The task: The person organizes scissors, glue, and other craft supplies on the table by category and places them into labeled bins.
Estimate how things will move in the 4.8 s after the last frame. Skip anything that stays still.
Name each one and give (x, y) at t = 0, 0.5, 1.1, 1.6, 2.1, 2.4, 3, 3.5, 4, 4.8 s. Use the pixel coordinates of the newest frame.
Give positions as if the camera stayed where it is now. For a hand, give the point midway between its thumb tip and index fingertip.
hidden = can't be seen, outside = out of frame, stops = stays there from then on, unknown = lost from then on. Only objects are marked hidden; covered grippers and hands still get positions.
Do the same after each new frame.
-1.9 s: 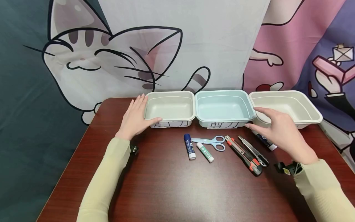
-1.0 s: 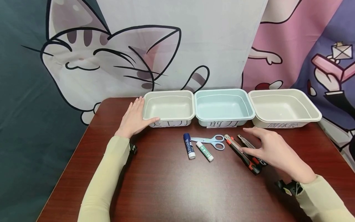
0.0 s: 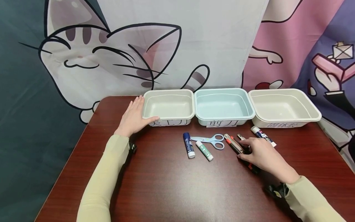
orange and black utility knife: (240, 152) (239, 146) (220, 141) (201, 136) (183, 115) (178, 100) (172, 101) (171, 104) (171, 108) (173, 108)
right hand: (238, 149) (239, 144) (219, 140) (199, 137) (183, 116) (177, 99) (171, 100) (171, 104) (171, 102) (177, 88)

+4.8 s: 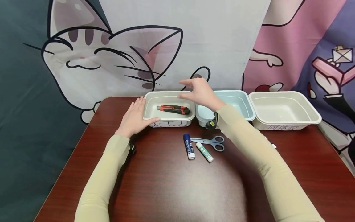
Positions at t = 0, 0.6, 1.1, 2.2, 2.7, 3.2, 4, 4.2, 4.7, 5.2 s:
silver and black utility knife: (253, 152) (253, 152) (253, 152) (253, 152) (253, 152) (252, 151) (252, 151) (252, 151) (251, 150) (246, 146)
right hand: (178, 89) (196, 97) (208, 107) (241, 126) (249, 138) (250, 149) (251, 151) (251, 150) (251, 149) (247, 146)

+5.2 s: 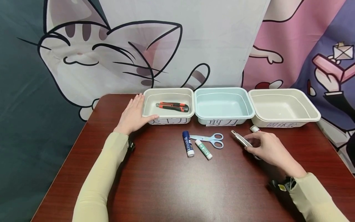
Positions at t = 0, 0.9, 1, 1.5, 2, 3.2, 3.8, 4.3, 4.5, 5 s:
silver and black utility knife: (246, 144) (228, 140) (225, 139) (213, 136) (207, 128) (188, 110) (181, 99) (173, 96) (170, 96) (166, 101)
right hand: (246, 144) (227, 141) (224, 140) (212, 137) (205, 129) (187, 111) (179, 99) (171, 96) (168, 95) (164, 103)

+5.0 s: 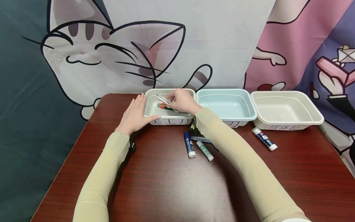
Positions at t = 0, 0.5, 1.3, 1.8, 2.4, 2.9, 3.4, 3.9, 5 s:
silver and black utility knife: (168, 102) (169, 111) stops
right hand: (166, 104) (170, 109) (170, 95) (176, 90) (188, 93) (197, 104) (203, 114) (212, 127) (217, 142)

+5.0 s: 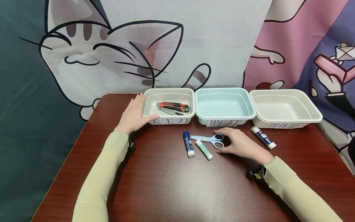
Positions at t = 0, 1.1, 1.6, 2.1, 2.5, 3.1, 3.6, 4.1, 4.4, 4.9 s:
light blue scissors: (210, 139) (213, 140) (213, 141) (214, 138) (215, 134) (216, 129) (220, 118) (224, 104) (225, 96) (225, 90)
right hand: (216, 141) (219, 145) (219, 145) (220, 142) (220, 139) (223, 136) (228, 123) (231, 110) (232, 102) (231, 95)

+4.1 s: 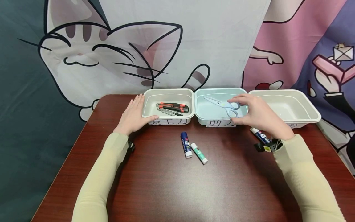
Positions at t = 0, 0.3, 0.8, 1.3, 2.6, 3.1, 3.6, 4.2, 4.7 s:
light blue scissors: (223, 104) (224, 97) (225, 90) (221, 99) (217, 110) stops
right hand: (230, 111) (231, 102) (230, 95) (226, 103) (222, 101) (224, 95) (223, 99) (220, 108) (216, 121)

